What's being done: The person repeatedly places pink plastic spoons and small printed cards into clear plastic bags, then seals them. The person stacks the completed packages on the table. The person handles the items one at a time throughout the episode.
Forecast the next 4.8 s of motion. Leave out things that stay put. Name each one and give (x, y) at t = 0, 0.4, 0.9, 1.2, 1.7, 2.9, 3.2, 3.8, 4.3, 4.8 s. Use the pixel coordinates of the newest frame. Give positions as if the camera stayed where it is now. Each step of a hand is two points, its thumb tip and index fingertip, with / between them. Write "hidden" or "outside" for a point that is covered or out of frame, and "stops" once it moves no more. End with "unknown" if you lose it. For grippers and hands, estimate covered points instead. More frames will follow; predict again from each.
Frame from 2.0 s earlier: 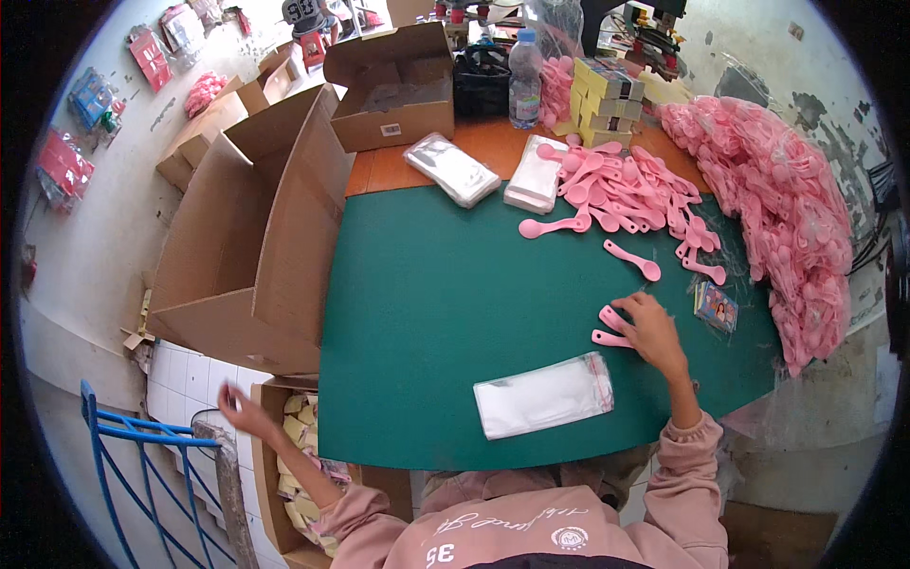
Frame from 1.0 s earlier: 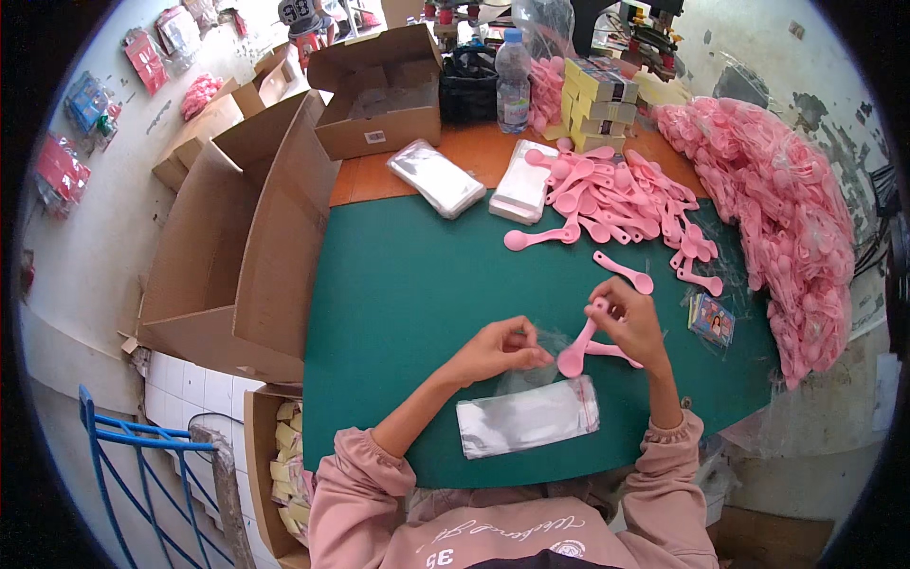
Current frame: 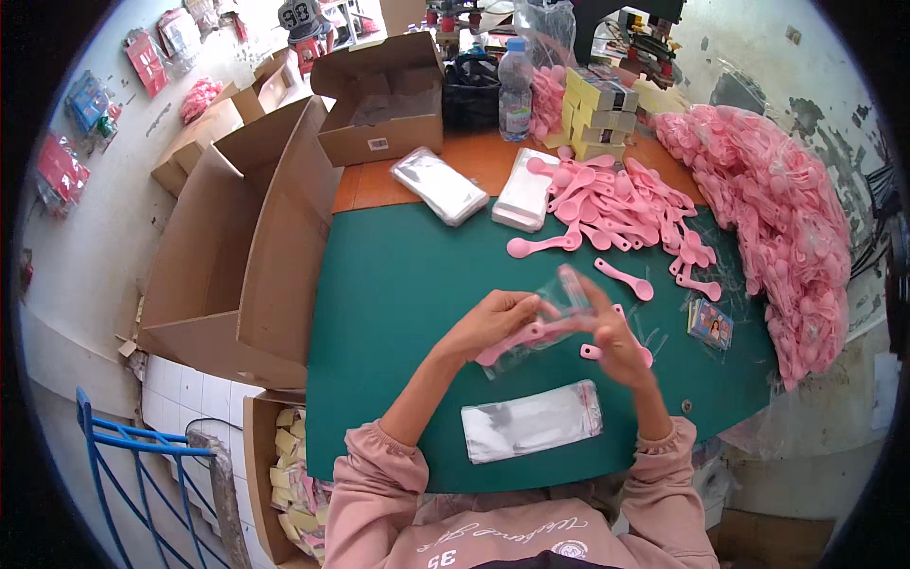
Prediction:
pink plastic spoon: (510, 343) (492, 334) (495, 345) (496, 343) (500, 357) (536, 291) (520, 326) stops
clear plastic bag: (536, 324) (525, 311) (527, 326) (519, 330) (523, 350) (545, 285) (512, 316) (512, 310) (512, 307) (519, 315)
printed card with yellow back: (710, 323) (714, 325) (677, 278) (575, 311) (536, 345) (535, 280) (509, 291) (511, 294) stops
left hand: (539, 296)/(553, 316) (517, 281)/(534, 296) (529, 298)/(542, 312) (528, 297)/(538, 311) (543, 322)/(551, 319) (505, 316)/(485, 280) (500, 343)/(482, 313) (487, 346)/(495, 330) (498, 351)/(489, 322) (501, 351)/(504, 339)
right hand: (609, 309)/(589, 303) (731, 324)/(739, 329) (702, 285)/(702, 283) (613, 298)/(614, 298) (573, 329)/(580, 320) (553, 299)/(560, 285) (590, 365)/(571, 327) (512, 376)/(515, 359) (507, 371)/(511, 364) (657, 280)/(655, 265)

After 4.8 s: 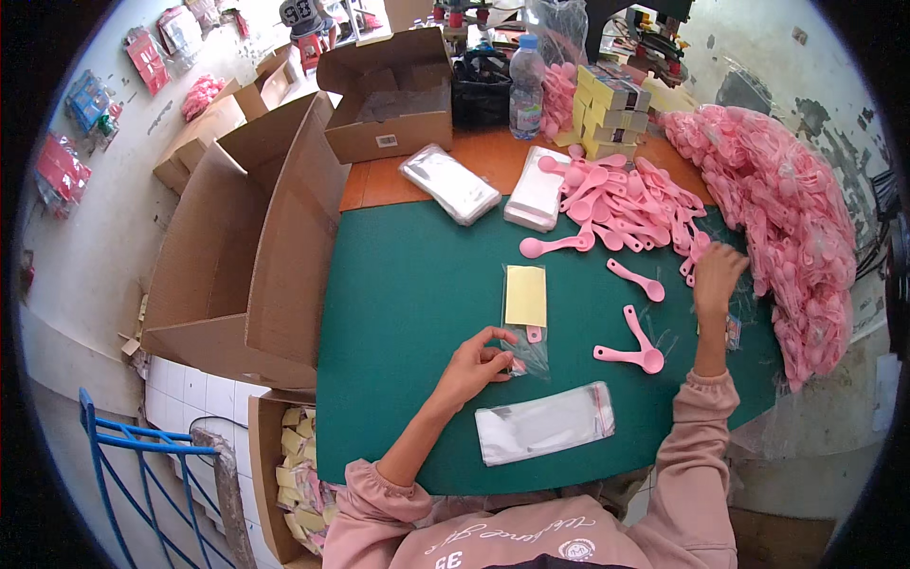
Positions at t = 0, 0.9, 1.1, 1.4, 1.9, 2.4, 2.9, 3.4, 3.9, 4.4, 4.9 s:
pink plastic spoon: (533, 333) (537, 335) (535, 334) (531, 338) (530, 338) (529, 337) (536, 335) (543, 333) (497, 329) (451, 324) (451, 324)
pink plastic spoon: (626, 357) (626, 357) (626, 357) (626, 357) (626, 357) (626, 357) (626, 357) (626, 357) (622, 345) (618, 332) (615, 371)
clear plastic bag: (526, 317) (529, 306) (521, 305) (522, 307) (519, 307) (518, 306) (517, 297) (524, 298) (475, 282) (440, 296) (440, 296)
clear plastic bag: hidden hidden hidden hidden hidden hidden hidden hidden (540, 424) (550, 420) (549, 386)
printed card with yellow back: (526, 296) (528, 298) (520, 296) (522, 299) (519, 299) (518, 298) (517, 292) (523, 292) (474, 277) (440, 289) (440, 289)
left hand: (509, 353)/(512, 341) (508, 350)/(505, 342) (511, 351)/(505, 348) (509, 345)/(501, 347) (505, 337)/(492, 336) (502, 339)/(497, 320) (542, 370)/(537, 316) (538, 364)/(528, 311) (507, 320)/(492, 298) (566, 396)/(567, 381) (555, 376)/(550, 368)
right hand: (662, 282)/(660, 267) (541, 352)/(548, 340) (544, 339)/(545, 338) (539, 332)/(545, 334) (539, 330)/(547, 330) (538, 331)/(538, 316) (537, 327)/(533, 311) (555, 330)/(549, 311) (601, 341)/(595, 328) (644, 297)/(642, 292) (629, 342)/(634, 341)

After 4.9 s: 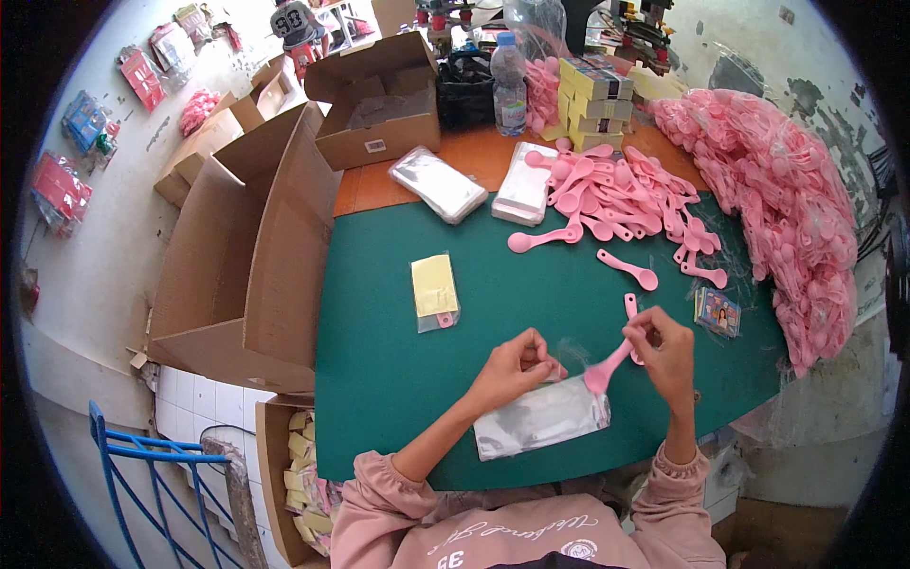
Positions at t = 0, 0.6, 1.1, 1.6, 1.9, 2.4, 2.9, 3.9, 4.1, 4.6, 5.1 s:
pink plastic spoon: (613, 361) (567, 337) (514, 355) (505, 350) (508, 351) (509, 354) (510, 358) (520, 368) (547, 337) (543, 300) (540, 311)
clear plastic bag: (547, 378) (551, 350) (537, 324) (533, 323) (535, 326) (532, 337) (534, 344) (533, 356) (556, 327) (529, 286) (522, 295)
printed card with yellow back: (718, 312) (718, 312) (718, 312) (719, 312) (726, 311) (590, 293) (592, 291) (549, 345) (548, 323) (521, 274) (519, 282)
left hand: (553, 368)/(547, 360) (547, 339)/(554, 335) (543, 295)/(559, 308) (534, 292)/(549, 304) (539, 296)/(553, 308) (544, 296)/(559, 312) (545, 302)/(558, 317) (561, 331)/(556, 295) (526, 345)/(537, 299) (508, 324)/(500, 302) (506, 341)/(500, 311)
right hand: (627, 331)/(632, 330) (595, 301)/(606, 299) (665, 290)/(647, 286) (742, 317)/(749, 316) (744, 310)/(754, 312) (626, 285)/(623, 277) (625, 284)/(620, 272) (567, 340)/(570, 325) (581, 320)/(583, 312) (550, 322)/(552, 295) (521, 357)/(521, 342)

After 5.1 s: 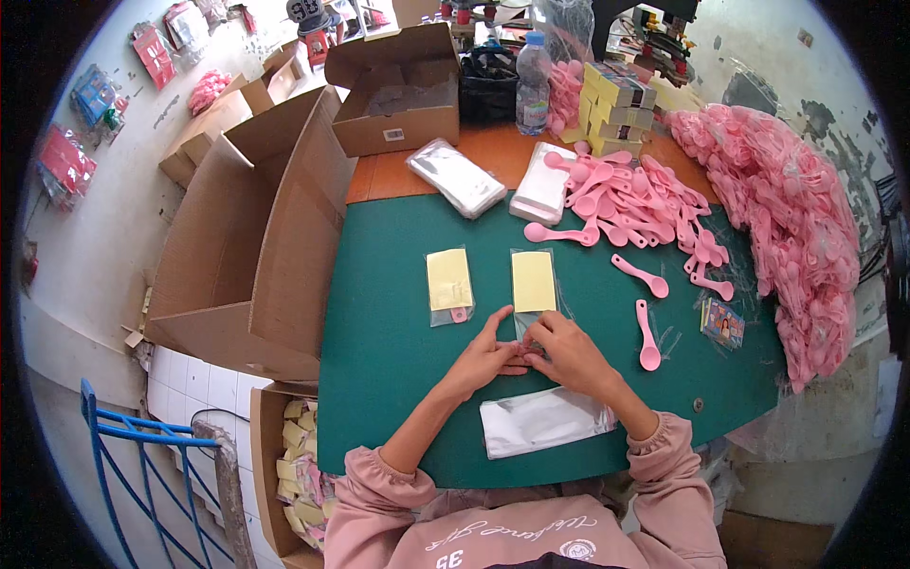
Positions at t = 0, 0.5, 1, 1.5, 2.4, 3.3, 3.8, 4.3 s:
pink plastic spoon: (555, 311) (551, 321) (547, 329) (561, 326) (558, 329) (482, 292) stops
pink plastic spoon: (640, 275) (640, 275) (640, 275) (640, 275) (640, 275) (631, 256) (623, 268) (611, 284)
clear plastic bag: (535, 294) (542, 301) (536, 308) (555, 297) (550, 287) (470, 262) stops
clear plastic bag: hidden hidden hidden hidden (549, 419) (558, 416) (553, 412) (539, 345)
printed card with yellow back: (533, 282) (539, 292) (535, 292) (548, 288) (546, 290) (464, 261) stops
left hand: (516, 340)/(510, 309) (519, 342)/(516, 307) (523, 345)/(537, 341) (527, 348)/(531, 335) (527, 336)/(526, 308) (567, 394)/(568, 375) (567, 379)/(564, 371) (538, 328)/(532, 316)
right hand: (531, 357)/(532, 342) (537, 366)/(541, 358) (658, 292)/(660, 264) (569, 339)/(573, 329) (565, 326)/(570, 313) (626, 270)/(626, 249) (677, 252)/(681, 246) (627, 269)/(618, 265)

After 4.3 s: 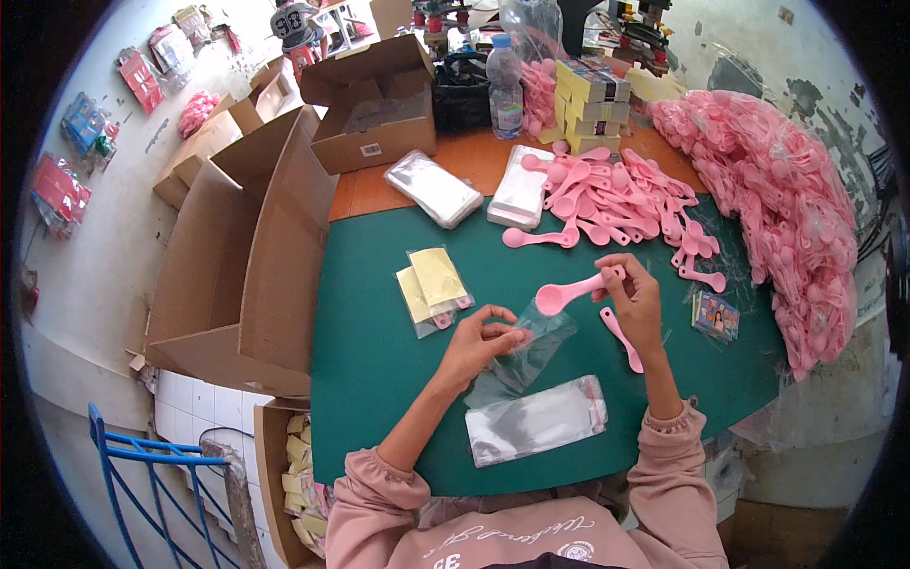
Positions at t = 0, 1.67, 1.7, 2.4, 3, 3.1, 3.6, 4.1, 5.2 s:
pink plastic spoon: (579, 289) (496, 335) (493, 339) (496, 353) (503, 351) (501, 351) (510, 373) (544, 335) hidden
clear plastic bag: (522, 351) (523, 303) (521, 307) (526, 325) (529, 333) (524, 331) (527, 361) (560, 323) (525, 302)
printed card with yellow back: (715, 316) (716, 316) (716, 315) (653, 275) (595, 291) (573, 309) (536, 350) (541, 314) (524, 291)
left hand: (520, 334)/(514, 322) (500, 280)/(524, 293) (502, 283)/(526, 298) (525, 305)/(535, 323) (531, 302)/(541, 316) (527, 302)/(534, 315) (550, 333)/(547, 296) (514, 328)/(523, 288) (507, 343)/(503, 320)
right hand: (607, 269)/(598, 265) (733, 318)/(744, 319) (733, 316)/(743, 318) (676, 271)/(679, 267) (613, 286)/(616, 286) (607, 290)/(612, 289) (556, 339)/(563, 327) (572, 323)/(577, 319) (520, 368)/(520, 359)

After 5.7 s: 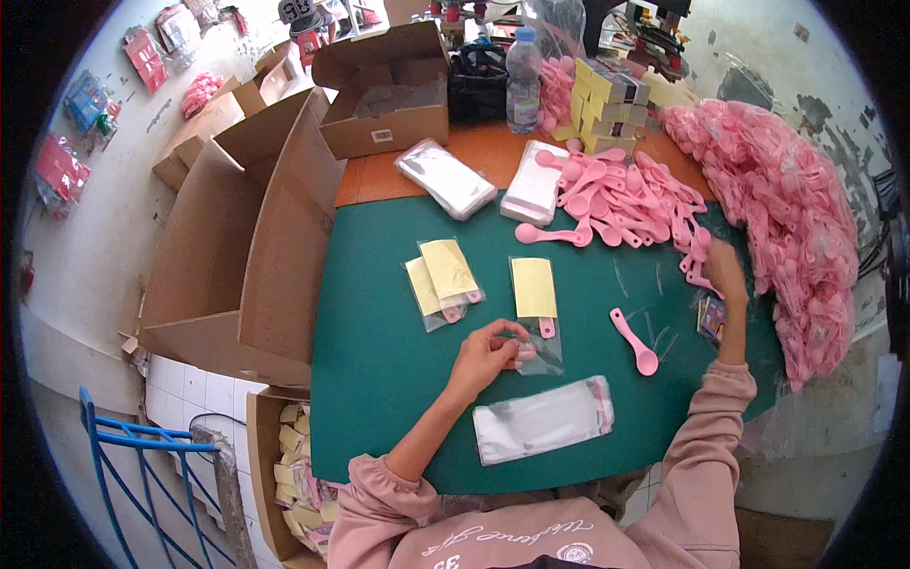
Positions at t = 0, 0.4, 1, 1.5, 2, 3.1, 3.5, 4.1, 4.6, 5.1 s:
pink plastic spoon: (546, 326) (547, 327) (539, 331) (545, 323) (540, 328) (465, 305) (438, 296) stops
pink plastic spoon: (634, 341) (634, 341) (634, 341) (634, 341) (634, 341) (613, 322) (634, 316) (616, 371) (622, 359) (574, 373)
clear plastic bag: (536, 313) (536, 310) (529, 316) (532, 309) (524, 297) (499, 271) (445, 267) stops
clear plastic bag: hidden hidden hidden hidden hidden (539, 420) (545, 420) (540, 407) (543, 398) (551, 391)
printed card with yellow back: (533, 287) (536, 286) (529, 290) (529, 288) (523, 290) (502, 265) (446, 260) stops
left hand: (515, 341)/(522, 334) (521, 337)/(531, 327) (501, 345)/(507, 330) (508, 342)/(506, 329) (510, 340)/(504, 339) (518, 346)/(514, 308) (566, 386)/(560, 370) (557, 380)/(553, 374) (559, 373)/(549, 367) (563, 373)/(569, 354)
right hand: (679, 267)/(680, 262) (563, 343)/(559, 326) (563, 362)/(551, 332) (552, 342)/(553, 330) (547, 327)/(552, 329) (611, 332)/(614, 309) (636, 296)/(638, 286) (622, 352)/(635, 335) (639, 344)/(656, 336) (600, 345)/(618, 337)

